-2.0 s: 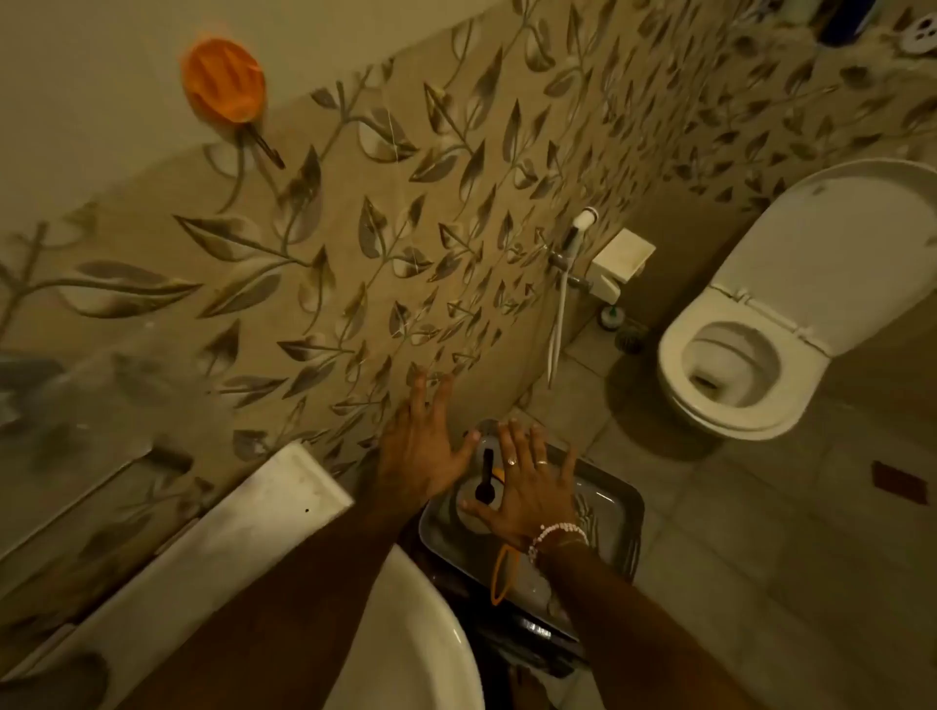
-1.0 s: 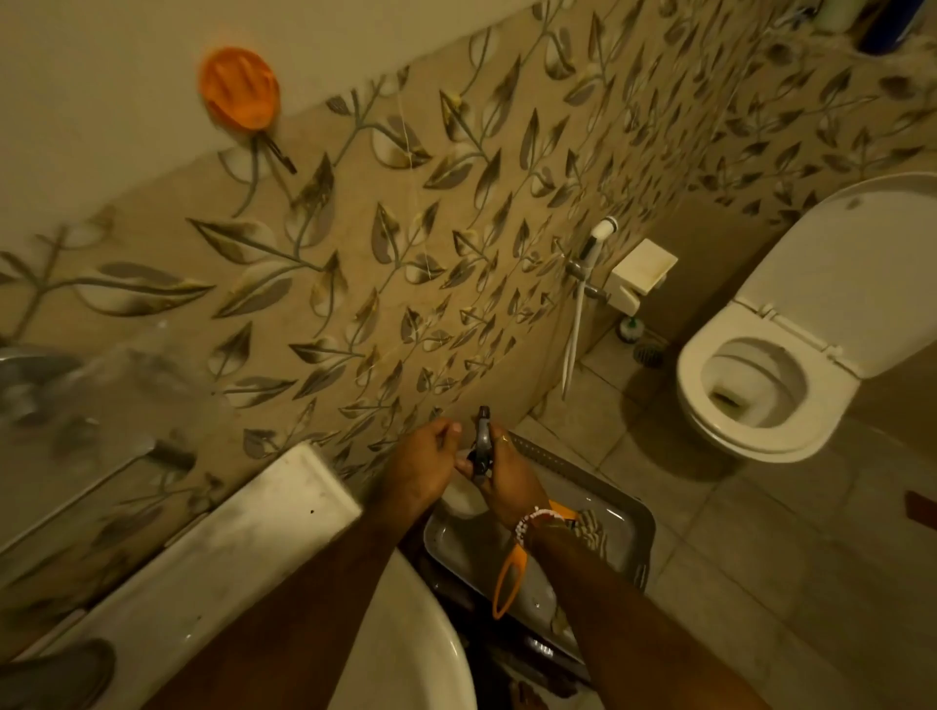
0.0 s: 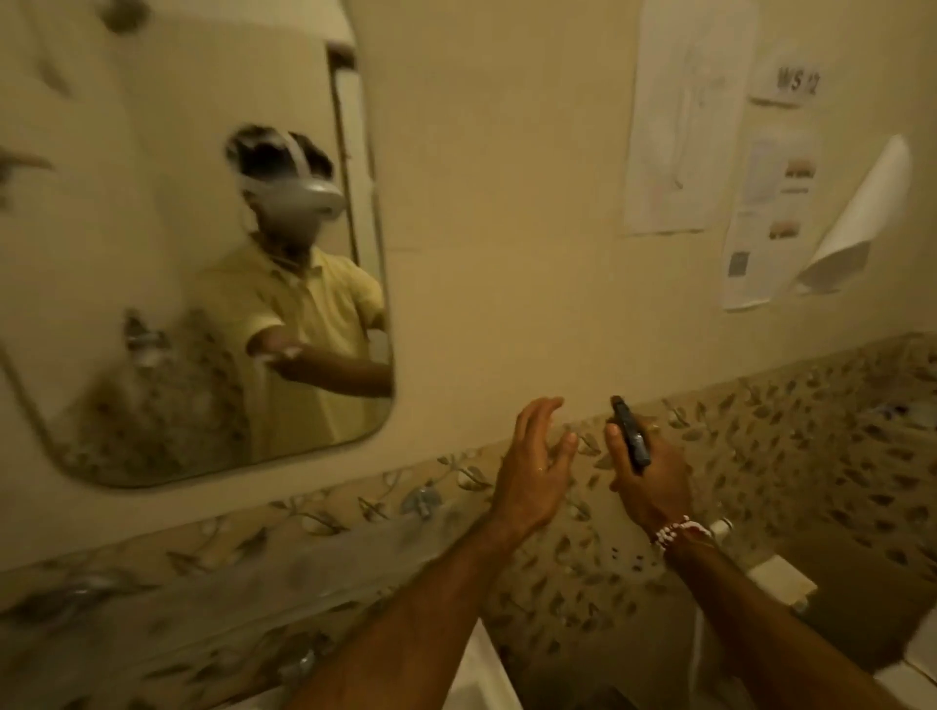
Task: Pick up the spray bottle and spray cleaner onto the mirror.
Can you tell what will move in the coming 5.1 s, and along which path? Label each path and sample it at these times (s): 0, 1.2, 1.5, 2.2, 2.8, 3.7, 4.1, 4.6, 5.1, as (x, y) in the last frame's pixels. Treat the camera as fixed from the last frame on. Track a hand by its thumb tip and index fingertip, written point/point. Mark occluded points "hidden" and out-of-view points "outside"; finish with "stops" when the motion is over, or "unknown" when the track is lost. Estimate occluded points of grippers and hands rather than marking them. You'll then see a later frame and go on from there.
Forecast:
white spray bottle with black nozzle: (627, 505) (249, 359) (156, 344) outside (203, 276) outside (32, 551) (229, 455) (292, 522)
left hand: (571, 428)/(561, 398) (49, 295)/outside (59, 309)/outside (55, 305)/outside (46, 305)/outside (2, 295)/outside (10, 308)/outside (5, 308)/outside (4, 298)/outside
right hand: (612, 423)/(608, 423) (210, 185)/(234, 222) (88, 149)/(129, 190) outside (225, 73)/(239, 147) outside/(9, 299) (3, 363)/(57, 404) (274, 305)/(276, 322) (306, 384)/(312, 412)

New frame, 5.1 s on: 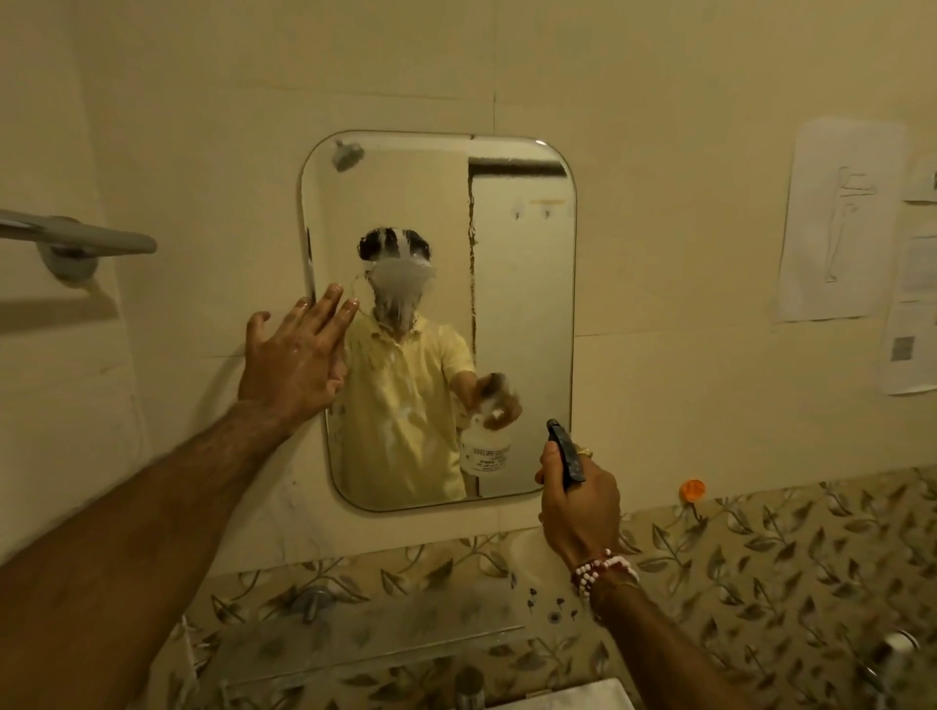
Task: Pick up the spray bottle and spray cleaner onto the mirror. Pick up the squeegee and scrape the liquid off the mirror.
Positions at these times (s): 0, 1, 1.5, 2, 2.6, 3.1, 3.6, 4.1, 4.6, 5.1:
white spray bottle with black nozzle: (548, 549) (441, 656) (527, 622) (583, 626) (734, 647) (799, 689) outside outside outside outside
left hand: (343, 368)/(346, 296) (357, 377)/(345, 296) (421, 402)/(402, 331) (496, 453)/(485, 380) (662, 516)/(648, 447) (777, 600)/(761, 536) outside/(734, 668) outside outside outside
right hand: (548, 442)/(537, 464) (426, 533)/(428, 566) (530, 509)/(524, 537) (587, 516)/(578, 538) (740, 541)/(732, 558) (787, 602)/(801, 593) outside outside outside outside

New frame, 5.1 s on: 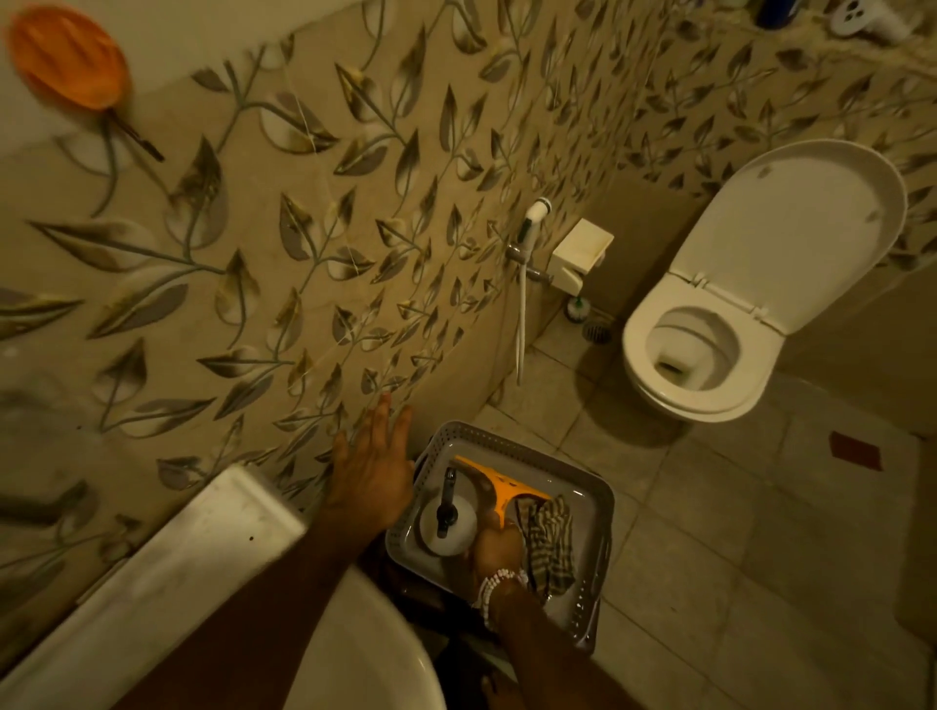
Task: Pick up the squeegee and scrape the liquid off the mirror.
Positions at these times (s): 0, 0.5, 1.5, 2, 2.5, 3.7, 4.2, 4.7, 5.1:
orange squeegee: (502, 498) (509, 448) hidden hidden hidden hidden hidden hidden hidden
left hand: (414, 457)/(402, 397) (410, 405)/(395, 327) unknown
right hand: (495, 514)/(477, 527) (498, 449)/(480, 481) unknown

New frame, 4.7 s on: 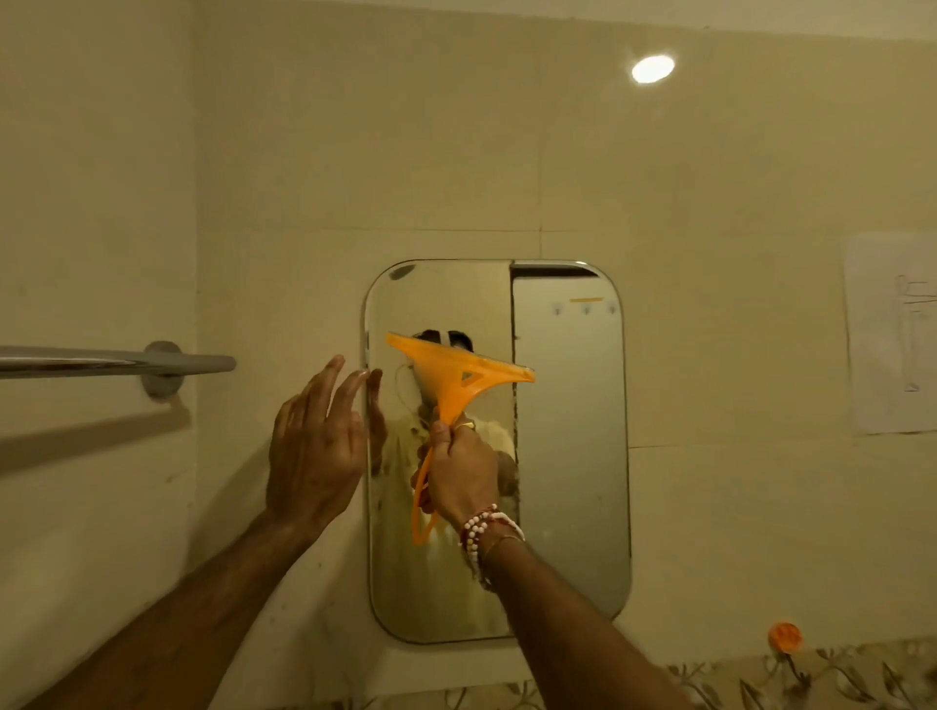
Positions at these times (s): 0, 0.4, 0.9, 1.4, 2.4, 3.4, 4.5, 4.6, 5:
orange squeegee: (454, 392) (439, 450) (565, 413) (615, 453) (432, 537) (514, 521) (583, 575) (584, 599) (582, 567)
left hand: (349, 413)/(351, 376) (339, 425)/(339, 381) (398, 422)/(393, 379) (422, 434)/(420, 388) (323, 450)/(321, 405) (410, 459)/(409, 412) (444, 458)/(441, 413) (444, 463)/(440, 417) (433, 462)/(431, 422)
right hand: (439, 419)/(429, 446) (446, 483)/(450, 507) (599, 435)/(613, 438) (633, 488)/(638, 530) (424, 585)/(420, 629) (525, 568)/(525, 613) (595, 616)/(596, 672) (597, 646)/(596, 699) (593, 616)/(592, 667)

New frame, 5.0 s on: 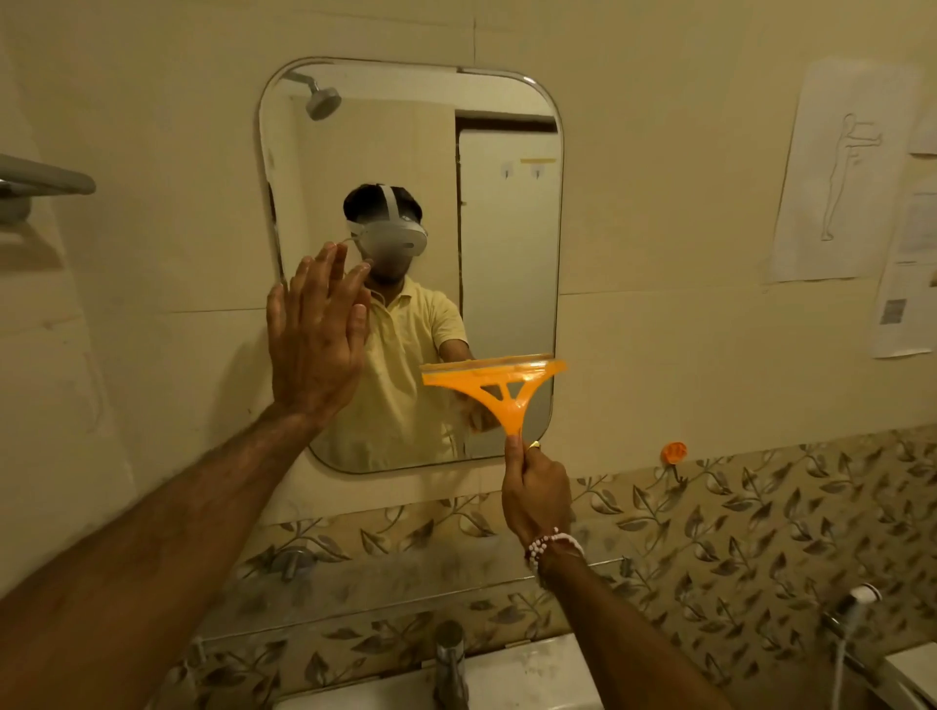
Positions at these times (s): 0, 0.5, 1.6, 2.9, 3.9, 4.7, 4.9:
orange squeegee: (507, 401) (417, 450) (469, 455) (590, 458) (879, 643) outside outside
left hand: (354, 303)/(350, 261) (344, 309)/(337, 272) (353, 349)/(352, 280) (479, 395)/(468, 332) (810, 621)/(798, 571) outside outside
right hand: (514, 440)/(510, 478) (438, 485)/(444, 500) (503, 464)/(523, 467) (620, 486)/(620, 498) (860, 692)/(840, 696) outside outside

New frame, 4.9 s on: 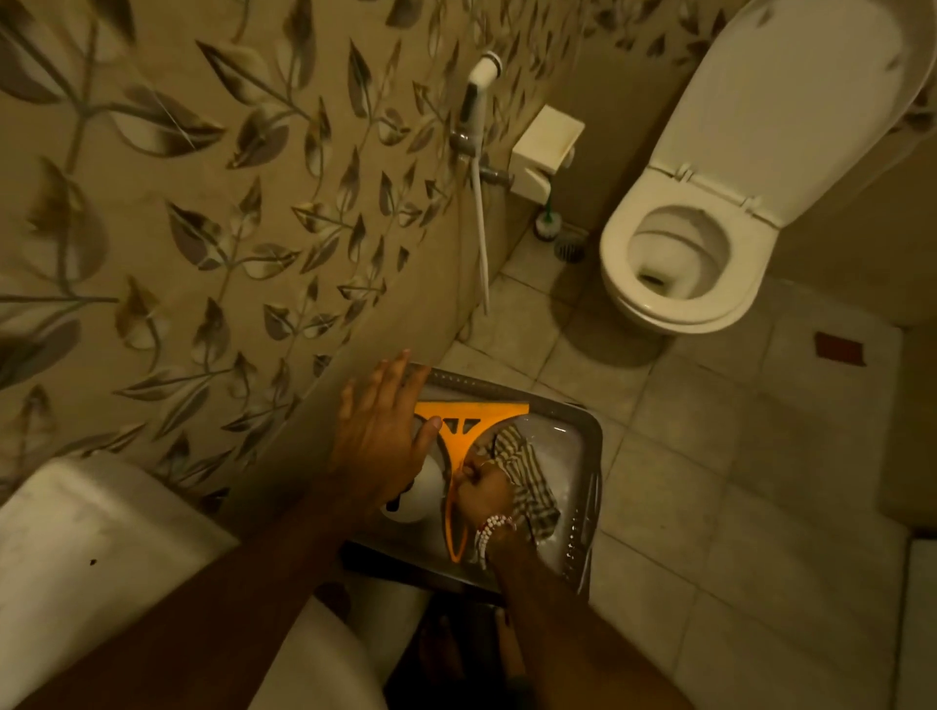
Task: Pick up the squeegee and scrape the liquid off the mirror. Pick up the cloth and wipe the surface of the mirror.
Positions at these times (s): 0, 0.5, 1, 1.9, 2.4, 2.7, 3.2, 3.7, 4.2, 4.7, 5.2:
orange squeegee: (458, 442) (449, 461) (449, 461) (449, 461) hidden hidden hidden hidden hidden hidden hidden
checkered cloth: (526, 483) (509, 464) (524, 433) hidden hidden hidden hidden hidden hidden hidden hidden
left hand: (436, 417)/(420, 364) (439, 423)/(424, 368) (470, 403)/(460, 368) unknown
right hand: (468, 476)/(457, 484) (494, 490)/(521, 451) (537, 449)/(542, 421) unknown

